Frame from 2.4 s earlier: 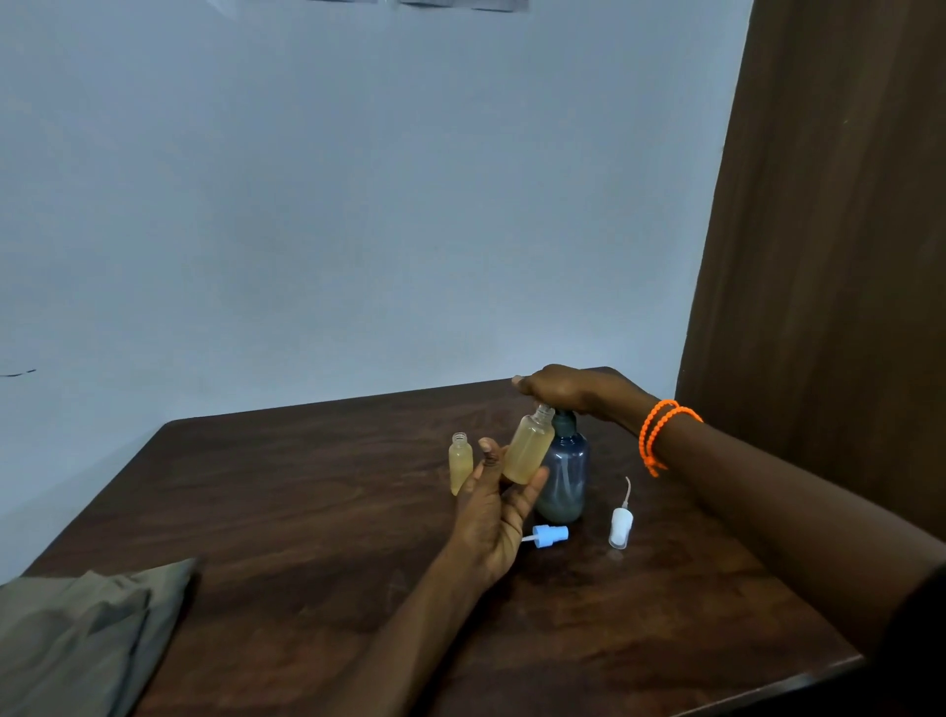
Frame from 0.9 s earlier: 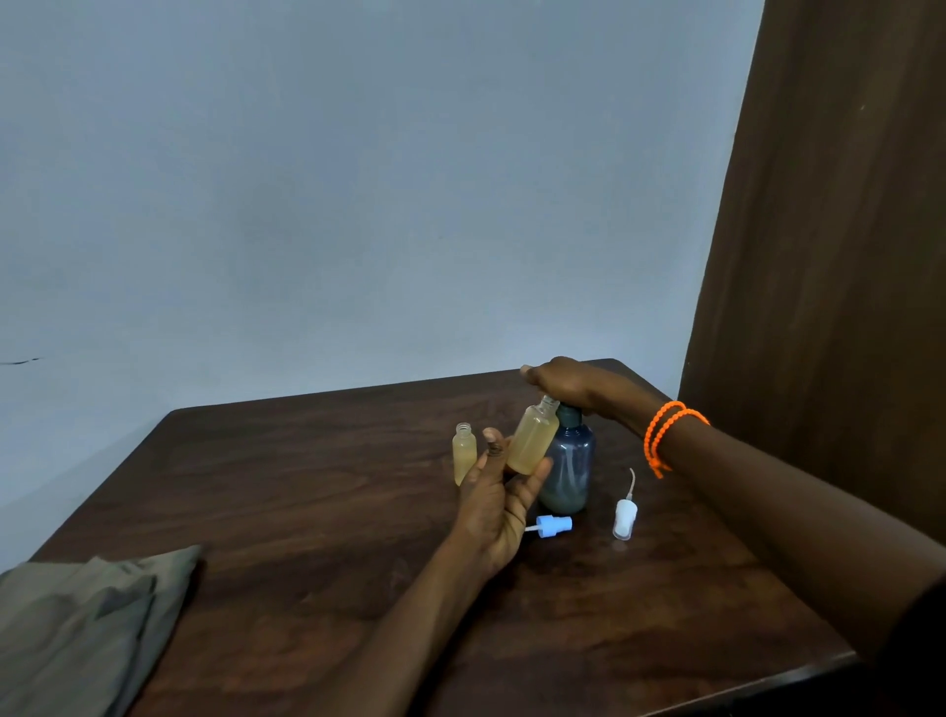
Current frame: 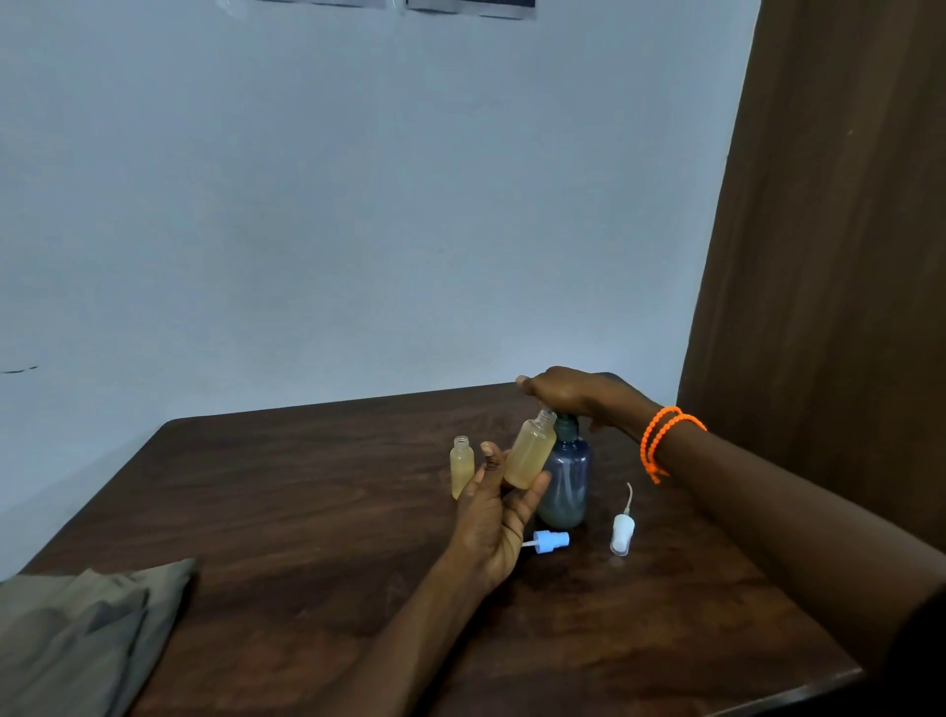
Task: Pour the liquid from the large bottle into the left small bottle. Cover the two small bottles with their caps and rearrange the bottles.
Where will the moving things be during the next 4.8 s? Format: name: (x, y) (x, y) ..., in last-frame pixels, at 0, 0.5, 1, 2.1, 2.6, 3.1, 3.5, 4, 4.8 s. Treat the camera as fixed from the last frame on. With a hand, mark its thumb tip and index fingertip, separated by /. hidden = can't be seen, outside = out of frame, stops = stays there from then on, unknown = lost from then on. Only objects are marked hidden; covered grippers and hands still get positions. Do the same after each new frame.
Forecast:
wide small clear bottle: (529, 451) (530, 451) (528, 450) (528, 450) (529, 450) (531, 450) (531, 450) (533, 440) (497, 425)
left hand: (498, 443)/(519, 449) (496, 444)/(519, 450) (492, 442)/(515, 449) (495, 444)/(518, 449) (495, 442)/(517, 448) (497, 445)/(518, 448) (499, 444)/(516, 447) (532, 462)/(534, 453) (501, 447)/(516, 440)
right hand: (525, 375)/(536, 396) (516, 378)/(532, 407) (514, 387)/(533, 414) (517, 382)/(533, 408) (516, 380)/(535, 406) (515, 382)/(538, 403) (510, 380)/(538, 404) (514, 351)/(533, 396) (488, 433)/(465, 388)

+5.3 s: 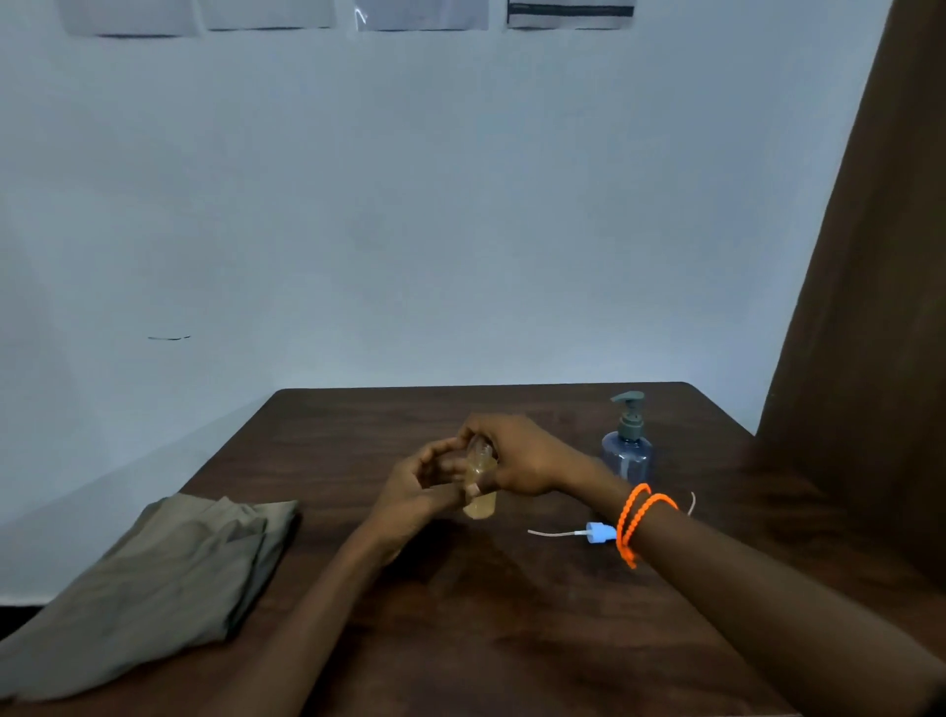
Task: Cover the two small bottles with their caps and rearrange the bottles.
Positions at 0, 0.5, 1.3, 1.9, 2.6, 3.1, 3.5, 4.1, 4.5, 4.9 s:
blue spray cap: (602, 532) (602, 532) (526, 423) (467, 452) (472, 459) (465, 448) stops
white spray cap: (679, 539) (679, 539) (679, 539) (679, 539) (679, 539) (679, 539) (669, 538) (556, 314) (535, 381) (531, 409)
left hand: (479, 489)/(465, 442) (473, 516)/(467, 450) (482, 504)/(471, 464) (484, 500)/(472, 464) (483, 504)/(473, 469) (478, 493)/(461, 452) (515, 490)/(504, 458) (549, 473)/(495, 436) (544, 452)/(516, 451) (542, 451)/(526, 459)
right hand: (473, 490)/(461, 444) (509, 493)/(514, 446) (529, 425)/(508, 417) (473, 454)/(460, 448) (475, 473)/(474, 460) (579, 469)/(587, 466) (696, 556)/(654, 547) (547, 330)/(549, 307) (535, 389)/(528, 377) (535, 417)/(525, 403)

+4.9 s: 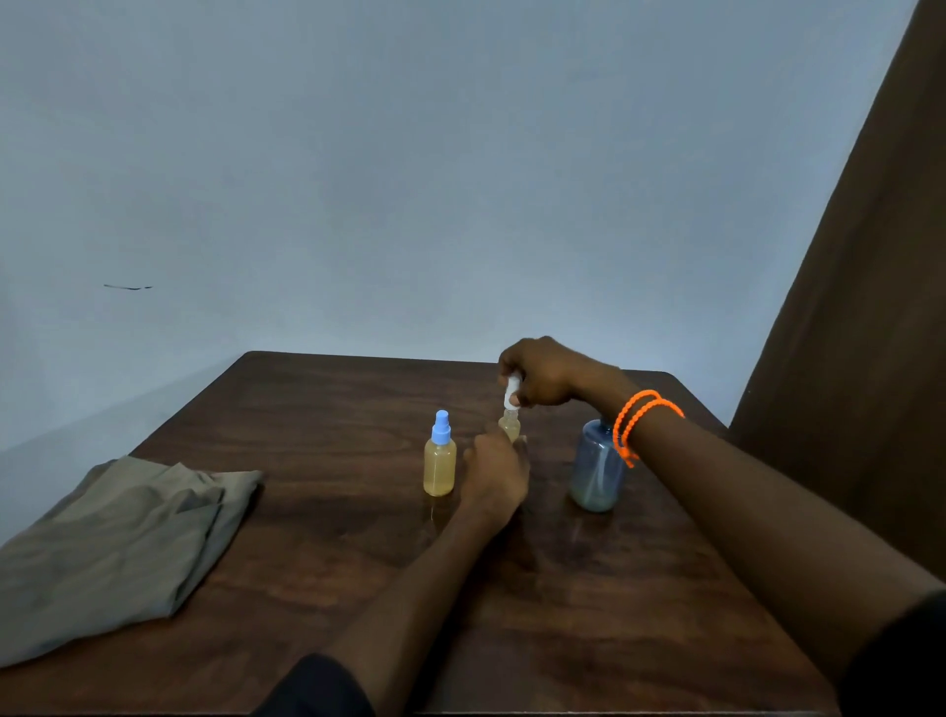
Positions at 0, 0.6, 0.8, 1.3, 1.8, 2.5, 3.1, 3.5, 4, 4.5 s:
large blue pump bottle: (599, 464) (599, 464) (599, 464) (601, 460) (569, 402) (559, 382) stops
wide small clear bottle: (439, 466) (439, 466) (439, 466) (439, 466) (439, 466) (439, 466) (439, 466) (434, 442) (447, 392) (446, 392)
slim small clear bottle: (508, 433) (509, 435) (507, 434) (507, 438) (506, 404) (503, 389) stops
blue spray cap: (440, 427) (440, 427) (440, 427) (440, 427) (440, 427) (440, 427) (440, 427) (435, 407) (448, 365) (448, 363)
white spray cap: (513, 390) (509, 396) (506, 398) (512, 402) (509, 374) (507, 359) stops
left hand: (521, 434)/(504, 440) (518, 434)/(504, 439) (516, 437)/(503, 440) (521, 441)/(492, 431) (516, 412)/(499, 409) (522, 402)/(479, 385) (437, 486)/(414, 486) (439, 461)/(438, 443) (434, 410)/(436, 413) (436, 407)/(415, 390)
right hand: (516, 399)/(507, 384) (503, 415)/(516, 397) (494, 411)/(516, 404) (584, 484)/(614, 426) (551, 420)/(578, 389) (536, 421)/(558, 409) (499, 470)/(513, 446) (445, 462)/(439, 444) (453, 412)/(446, 403) (469, 408)/(462, 416)

